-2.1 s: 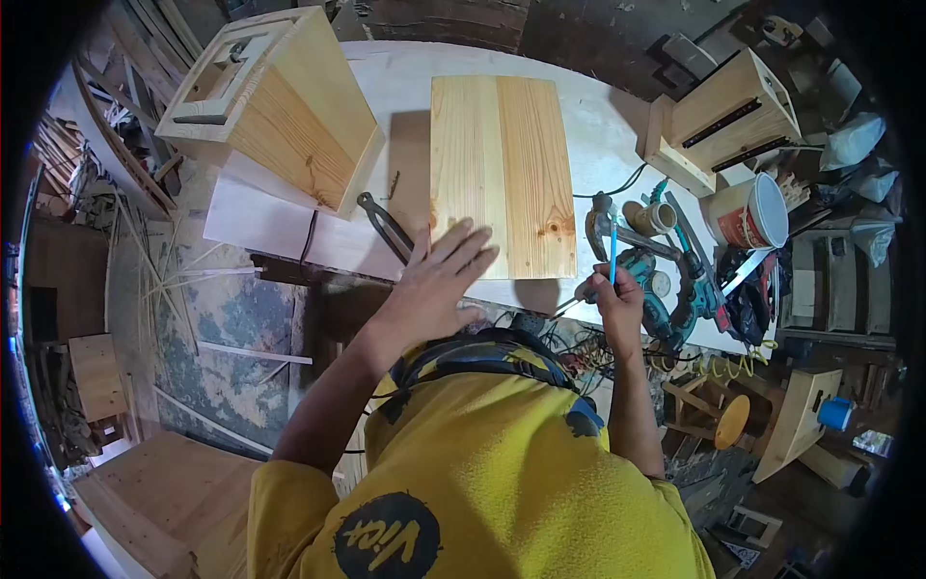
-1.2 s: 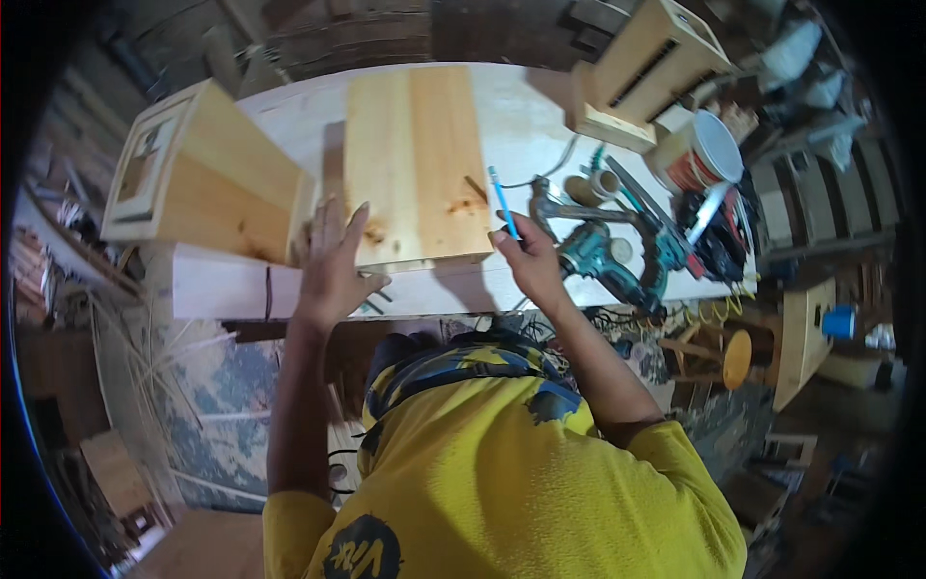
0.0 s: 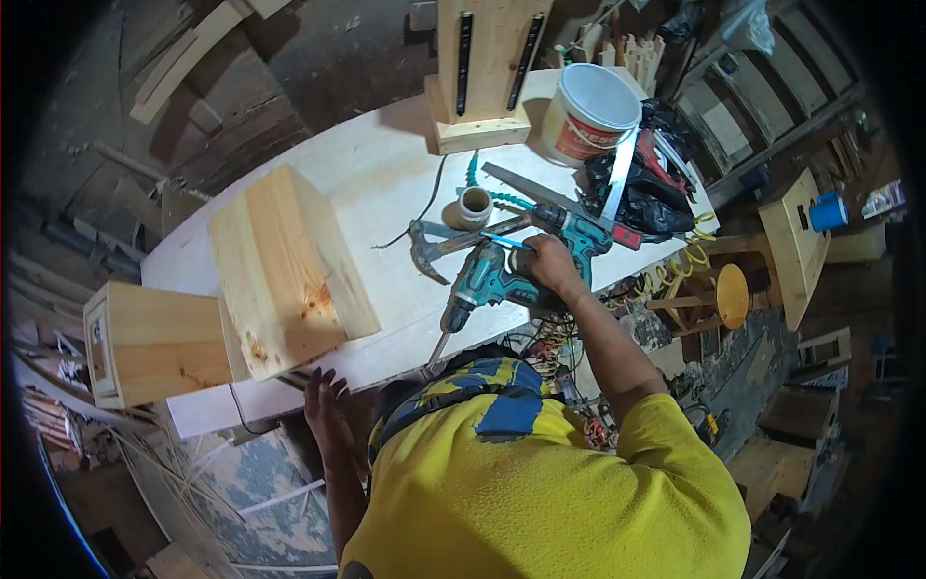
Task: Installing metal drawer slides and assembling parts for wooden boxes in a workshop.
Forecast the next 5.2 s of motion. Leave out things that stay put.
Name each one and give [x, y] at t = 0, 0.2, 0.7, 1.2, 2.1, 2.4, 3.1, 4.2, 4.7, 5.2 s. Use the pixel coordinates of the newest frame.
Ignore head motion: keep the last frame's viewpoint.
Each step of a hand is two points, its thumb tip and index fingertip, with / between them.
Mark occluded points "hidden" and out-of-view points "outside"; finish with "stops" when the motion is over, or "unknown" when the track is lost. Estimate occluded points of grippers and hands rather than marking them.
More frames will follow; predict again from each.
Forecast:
blue pencil: [505, 242] [501, 243] [510, 250] [519, 257] stops
black plastic bag: [642, 195] [642, 195] [642, 195] [642, 195] [636, 201] [638, 202] [700, 206] [431, 381] [489, 386] [470, 409]
left hand: [322, 386]/[327, 372] [293, 364]/[308, 340] [291, 346]/[300, 325] [282, 350]/[301, 323] [323, 378]/[330, 361] [319, 402]/[325, 384] [368, 386]/[374, 377] [415, 404]/[414, 386] [399, 382]/[401, 364] [431, 404]/[435, 387]
right hand: [536, 252]/[530, 245] [532, 255]/[528, 248] [536, 269]/[535, 258] [612, 243]/[616, 233] [659, 219]/[653, 199] [670, 218]/[666, 197] [724, 220]/[716, 214] [487, 401]/[487, 362] [556, 383]/[527, 369] [525, 426]/[502, 405]

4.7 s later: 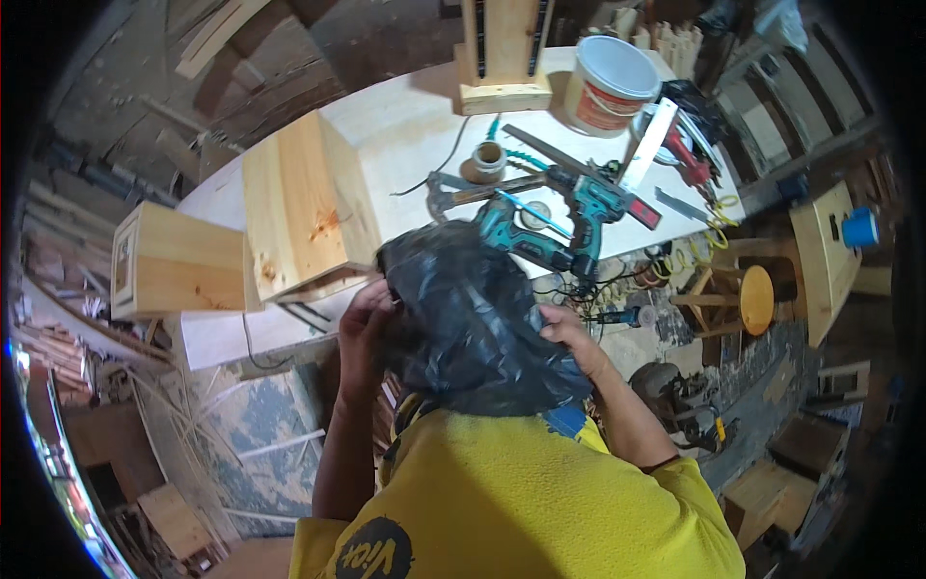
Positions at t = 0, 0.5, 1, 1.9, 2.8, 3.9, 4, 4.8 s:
black plastic bag: [475, 318] [456, 345] [433, 346] [645, 251] [717, 254] [673, 385] [668, 382] hidden
black metal drawer slides: hidden hidden hidden [399, 348] [336, 388] [336, 397] [337, 390] [422, 353]
left hand: [388, 303]/[395, 288] [424, 342]/[432, 327] [404, 315]/[421, 308] [320, 327]/[345, 328] [290, 381]/[316, 364] [300, 386]/[318, 380] [310, 378]/[325, 372] [438, 373]/[439, 361]
right hand: [547, 331]/[521, 313] [509, 370]/[490, 347] [482, 341]/[493, 356] [746, 283]/[732, 267] [771, 280]/[769, 279] [706, 355]/[708, 359] [703, 355]/[705, 360] [445, 340]/[441, 318]

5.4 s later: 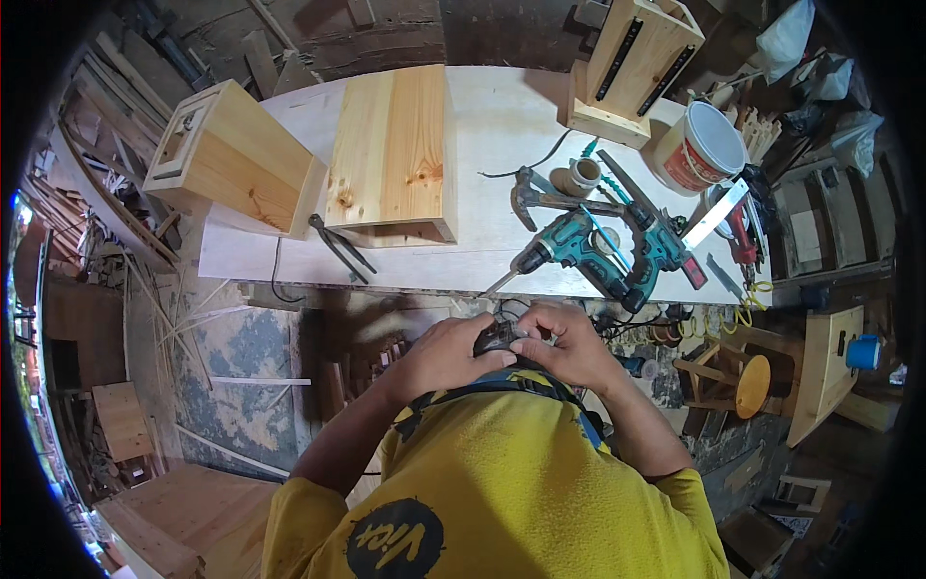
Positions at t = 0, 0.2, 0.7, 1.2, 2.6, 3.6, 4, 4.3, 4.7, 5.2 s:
black metal drawer slides: [496, 340] [507, 353] [426, 376] [431, 392] [480, 322] [474, 319] [475, 328] [476, 303] [480, 299] [487, 282]
left hand: [507, 355]/[496, 330] [523, 368]/[514, 335] [581, 480]/[583, 466] [596, 518]/[591, 509] [504, 341]/[490, 310] [490, 346]/[478, 309] [494, 344]/[486, 322] [489, 323]/[476, 304] [483, 313]/[480, 288] [499, 286]/[494, 291]
right hand: [519, 346]/[532, 338] [527, 359]/[539, 356] outside/[608, 572] outside [495, 306]/[490, 307] [494, 306]/[499, 323] [502, 312]/[501, 330] [503, 289]/[503, 316] [493, 296]/[504, 322] [508, 282]/[520, 304]

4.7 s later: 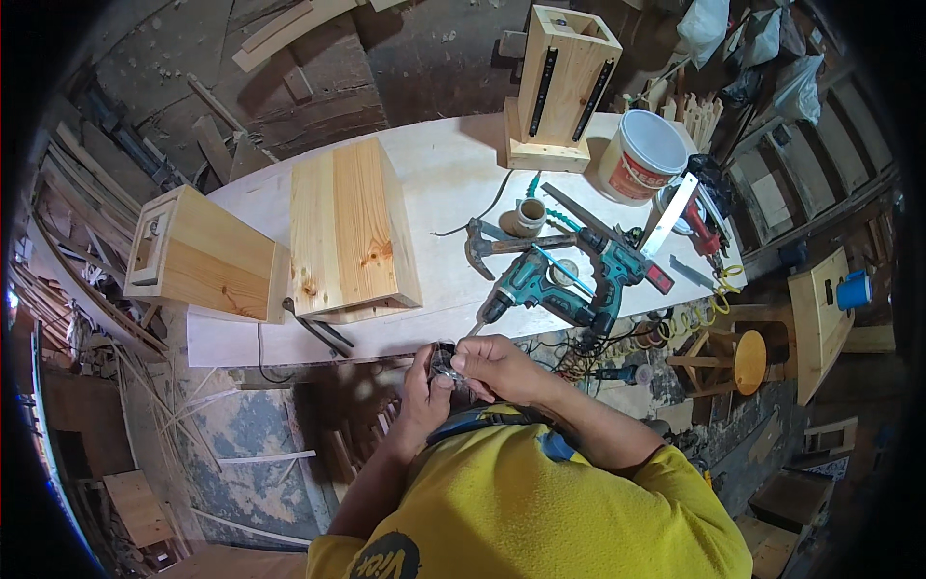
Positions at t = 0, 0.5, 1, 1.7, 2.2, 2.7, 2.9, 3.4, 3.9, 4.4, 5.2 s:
black metal drawer slides: [444, 363] [447, 347] [435, 370] [444, 324] [451, 342] [460, 333] [455, 338] [449, 340] [450, 331] [456, 320] [436, 419]
left hand: [449, 375]/[446, 350] [459, 350]/[458, 351] [439, 369]/[447, 371] [447, 327]/[453, 315] [448, 333]/[447, 325] [454, 324]/[454, 324] [443, 325]/[446, 326] [440, 322]/[442, 320] [467, 344]/[459, 321] [462, 318]/[464, 328] [465, 387]/[472, 393]
right hand: [453, 361]/[470, 381] [466, 344]/[480, 362] [448, 366]/[461, 383] [460, 327]/[467, 340] [464, 335]/[476, 338] [474, 336]/[486, 338] [463, 338]/[474, 351] [458, 338]/[470, 349] [465, 329]/[473, 344] [469, 330]/[484, 347] [481, 387]/[481, 378]

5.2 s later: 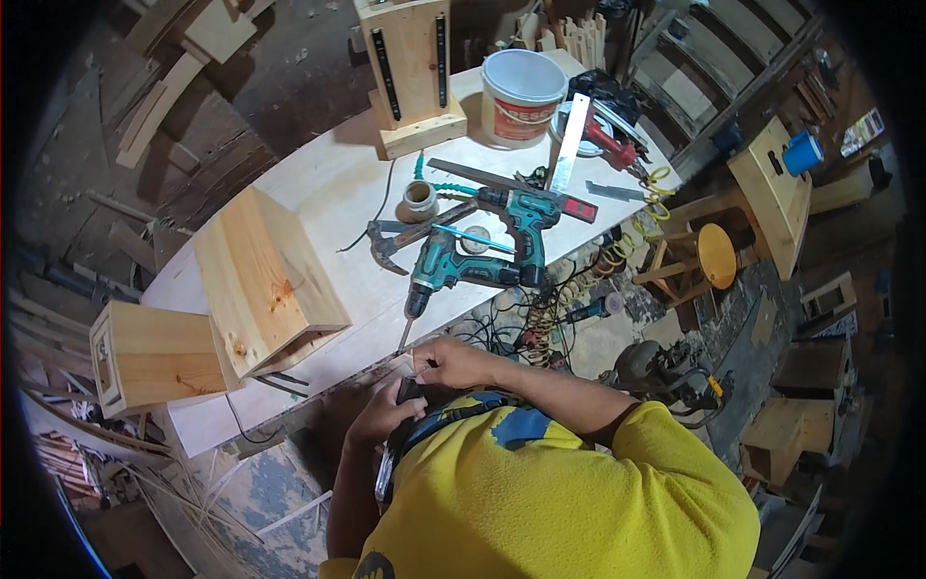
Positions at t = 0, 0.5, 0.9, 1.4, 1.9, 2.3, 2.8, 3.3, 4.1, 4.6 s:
black metal drawer slides: [398, 427] [439, 392] [479, 390] [557, 383] [480, 451] [433, 477] [412, 426] [375, 420] [369, 401] [355, 394]
left hand: [413, 388]/[424, 390] [457, 394]/[453, 385] [494, 396]/[485, 384] [550, 404]/[542, 381] [590, 517]/[591, 494] [546, 483]/[537, 446] [469, 384]/[460, 363] [360, 359]/[391, 353] [364, 345]/[379, 356] [346, 333]/[353, 338]
right hand: [426, 382]/[425, 374] [454, 378]/[455, 372] [486, 370]/[489, 369] [572, 398]/[578, 375] [630, 574]/[657, 566] [656, 450]/[620, 442] [457, 356]/[453, 340] [404, 356]/[392, 356] [379, 368]/[388, 366] [385, 377]/[400, 368]

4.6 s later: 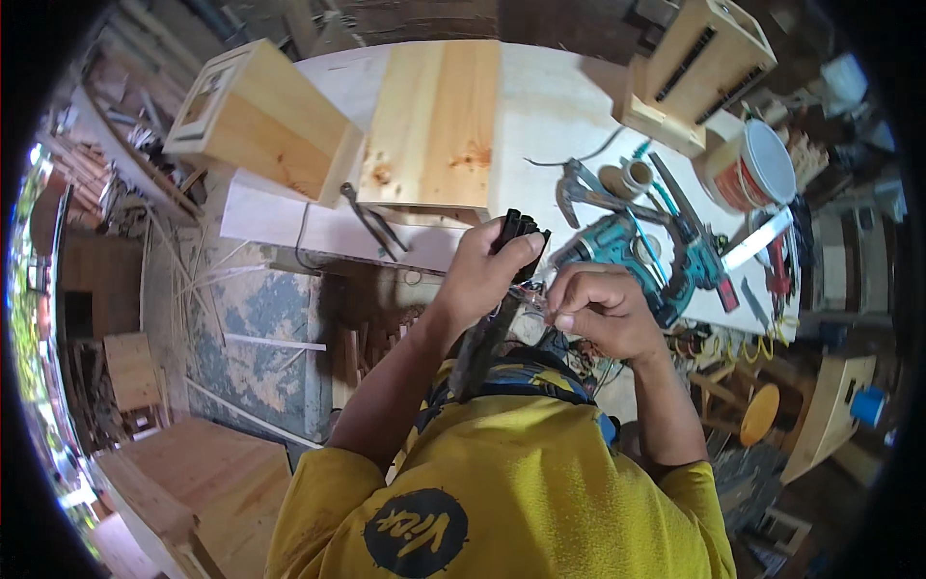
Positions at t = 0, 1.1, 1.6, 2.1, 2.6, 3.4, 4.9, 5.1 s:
open-ended pine box: [433, 130] [433, 130] [433, 130] [433, 130] [433, 130] [433, 130] [437, 101] [437, 89]
black metal drawer slides: [495, 304] [382, 318] [413, 313] [364, 335] [400, 331] [565, 293] [628, 346] [625, 349]
clear plastic wrapper: [530, 297] [408, 354] [445, 340] [543, 301] [710, 227] [656, 239] stops
left hand: [538, 244]/[535, 252] [333, 273]/[340, 281] [364, 278]/[383, 276] [299, 283]/[315, 285] [380, 302]/[397, 302] [551, 349]/[538, 302] [396, 81]/[416, 71] [402, 41]/[416, 39]
right hand: [558, 318]/[576, 320] [474, 381]/[468, 370] [469, 370]/[460, 341] [556, 333]/[545, 297] [706, 234]/[725, 221] [551, 287]/[544, 279] [663, 322]/[655, 330] [664, 328]/[653, 338]

